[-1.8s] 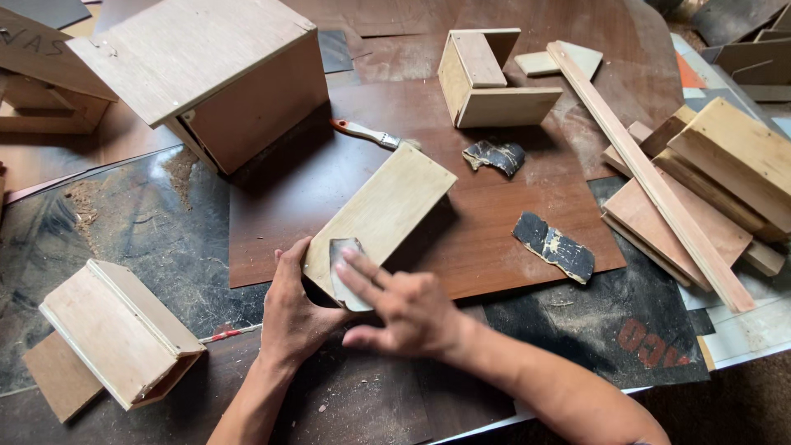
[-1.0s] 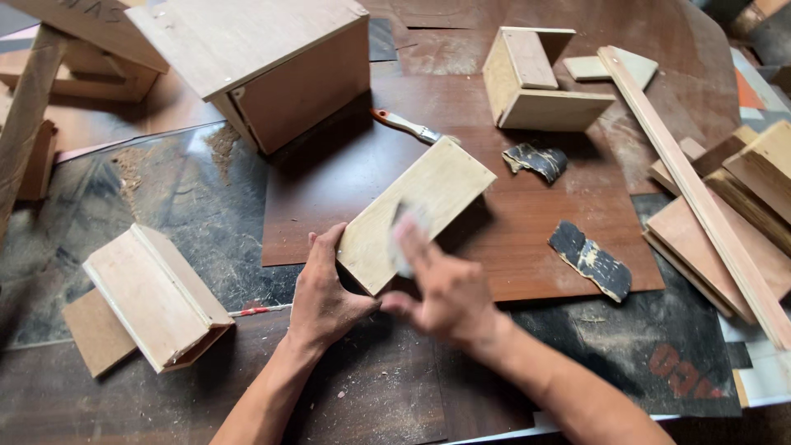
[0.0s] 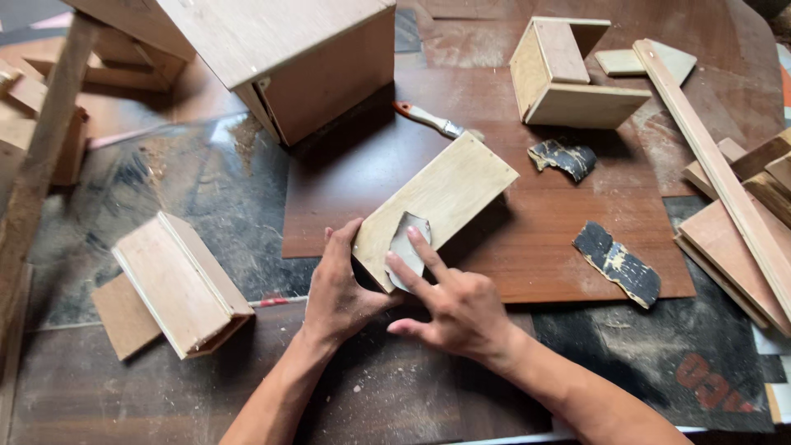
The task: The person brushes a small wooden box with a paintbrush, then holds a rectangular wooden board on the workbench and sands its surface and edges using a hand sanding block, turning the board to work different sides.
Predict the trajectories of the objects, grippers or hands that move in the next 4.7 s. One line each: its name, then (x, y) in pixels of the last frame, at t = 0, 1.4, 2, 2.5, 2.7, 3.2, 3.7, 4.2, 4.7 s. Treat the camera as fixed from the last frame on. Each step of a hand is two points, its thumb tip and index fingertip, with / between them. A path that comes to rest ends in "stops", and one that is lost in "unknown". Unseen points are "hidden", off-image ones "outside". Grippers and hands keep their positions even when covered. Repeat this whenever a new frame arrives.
white-backed sandpaper piece: (408, 250) (401, 248) (458, 200) (459, 203) (432, 225) (424, 235) (400, 263) (406, 252) (414, 241)
right hand: (390, 325)/(397, 246) (393, 325)/(387, 249) (438, 257)/(442, 198) (438, 261)/(446, 196) (411, 317)/(411, 232) (405, 326)/(408, 243) (397, 354)/(383, 276) (404, 337)/(389, 265) (410, 314)/(400, 246)

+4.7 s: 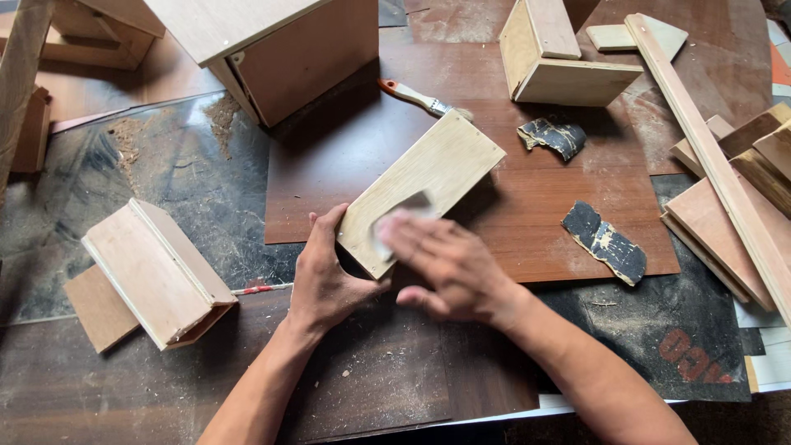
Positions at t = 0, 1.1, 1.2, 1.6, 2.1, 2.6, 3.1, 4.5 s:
white-backed sandpaper piece: (400, 222) (444, 197) (386, 248) (418, 218) (400, 231) (397, 235) (411, 224) (400, 231)
right hand: (396, 297)/(386, 228) (416, 275)/(413, 196) (390, 338)/(374, 249) (410, 309)/(397, 224) (402, 317)/(393, 231) (399, 326)/(380, 242) (413, 297)/(397, 225) (400, 297)/(386, 232)

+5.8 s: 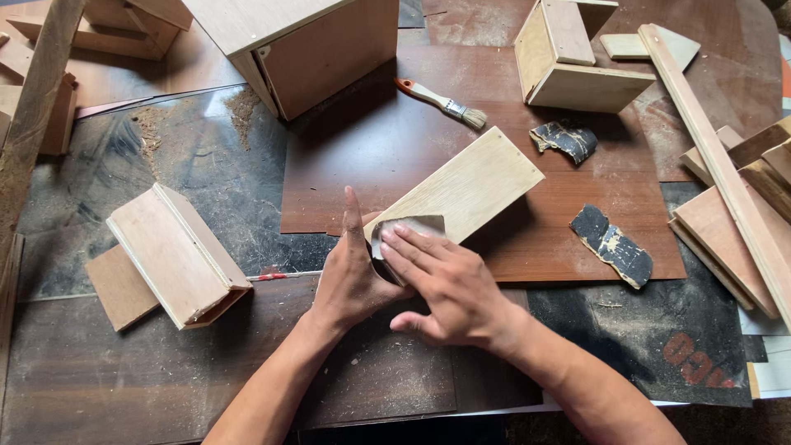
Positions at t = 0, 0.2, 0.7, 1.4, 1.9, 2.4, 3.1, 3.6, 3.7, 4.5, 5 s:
long pale plywood box: (457, 198) (449, 209) (451, 211) (458, 204) (460, 198) (443, 212) (459, 205) (450, 213) (454, 212) (472, 232) (455, 238)
white-backed sandpaper piece: (405, 235) (487, 166) (490, 166) (409, 226) (419, 202) (442, 175) (435, 196) (481, 179) (484, 178) (495, 178) (505, 188)
left hand: (422, 288)/(342, 191) (420, 282)/(346, 189) (417, 285)/(349, 191) (419, 287)/(344, 192) (420, 290)/(343, 194) (418, 280)/(338, 194) (419, 286)/(338, 197) (417, 288)/(344, 189) (418, 292)/(356, 190) (420, 314)/(388, 204) (426, 298)/(383, 201)
right hand: (403, 309)/(396, 234) (448, 217)/(453, 169) (447, 216)/(453, 171) (407, 289)/(406, 224) (422, 252)/(420, 194) (435, 220)/(435, 175) (422, 248)/(422, 204) (489, 202)/(490, 184) (491, 199)/(492, 187) (482, 206)/(488, 205) (469, 230)/(464, 215)

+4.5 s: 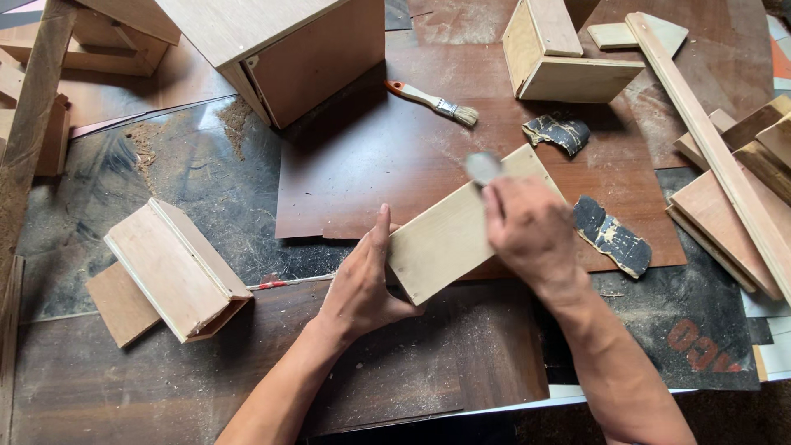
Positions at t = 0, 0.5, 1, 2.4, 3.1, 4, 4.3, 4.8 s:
long pale plywood box: (467, 227) (451, 234) (453, 219) (472, 196) (453, 217) stops
white-backed sandpaper piece: (487, 172) (498, 181) (491, 169) (421, 206) (468, 167) (498, 146) (472, 162) (503, 147)
left hand: (420, 312)/(382, 204) (425, 296)/(376, 201) (441, 307)/(364, 203) (429, 298)/(353, 198) (435, 305)/(354, 200) (430, 298)/(348, 202) stops
right hand: (476, 200)/(481, 199) (464, 226)/(458, 210) (460, 210)/(462, 187) (425, 253)/(423, 200) (451, 213)/(454, 175) (484, 178)/(481, 160) (469, 190)/(466, 166) (490, 184)/(482, 171)

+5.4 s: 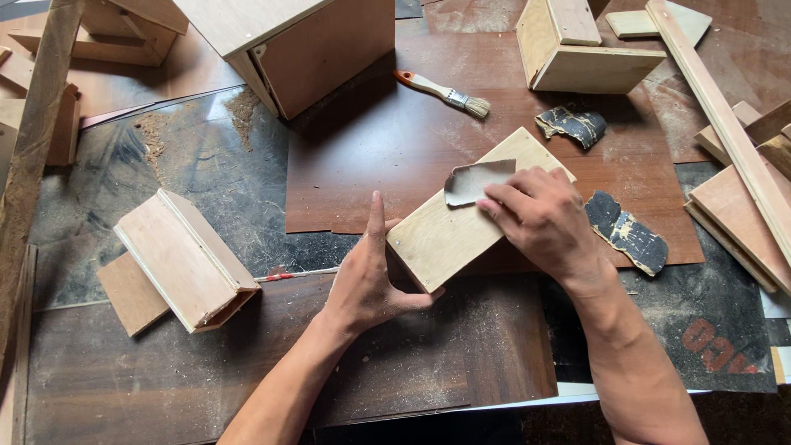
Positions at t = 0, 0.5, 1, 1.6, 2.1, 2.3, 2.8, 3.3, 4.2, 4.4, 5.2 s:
long pale plywood box: (472, 216) (445, 175) (407, 161) (381, 166) (390, 151) (387, 165) (367, 171) (366, 174) (363, 183) stops
white-backed sandpaper piece: (478, 184) (432, 220) (415, 239) (415, 235) (449, 202) (438, 222) (446, 198) (430, 223) (450, 204) (423, 238) (431, 240)
left hand: (436, 299)/(368, 191) (437, 289)/(361, 192) (421, 261)/(367, 199) (418, 262)/(374, 198) (365, 219)/(341, 193) (367, 191)/(362, 188) (371, 192)/(367, 177) (368, 194)/(364, 183) (372, 200)/(361, 185) stops
right hand: (484, 208)/(493, 193) (439, 249)/(440, 223) (422, 289)/(411, 210) (420, 281)/(407, 214) (433, 250)/(422, 216) (429, 277)/(417, 230) (425, 279)/(415, 222) (425, 274)/(410, 231) (424, 277)/(416, 224) (421, 291)/(410, 243) (435, 289)/(422, 232)

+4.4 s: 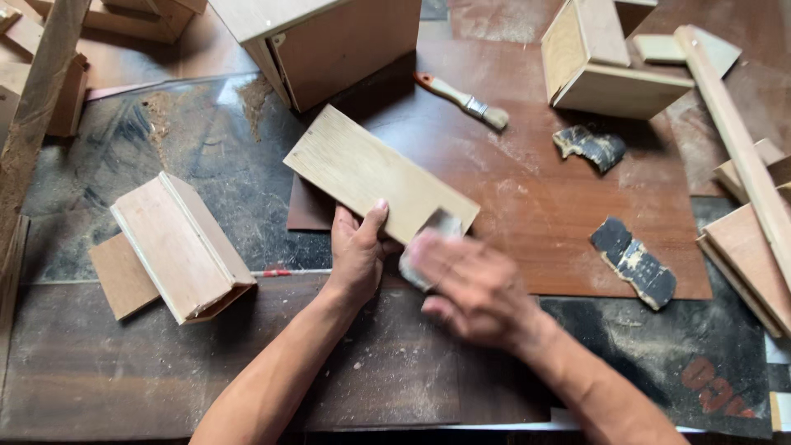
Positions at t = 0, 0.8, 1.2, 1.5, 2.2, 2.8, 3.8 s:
white-backed sandpaper piece: (430, 247) (438, 251) (464, 223) (462, 220) (433, 258) (436, 244) (437, 252)
right hand: (423, 301)/(417, 250) (438, 301)/(429, 241) (446, 291)/(435, 243) (449, 279)/(438, 233) (436, 298)/(427, 251) (448, 277)/(430, 248) (458, 275)/(434, 261)

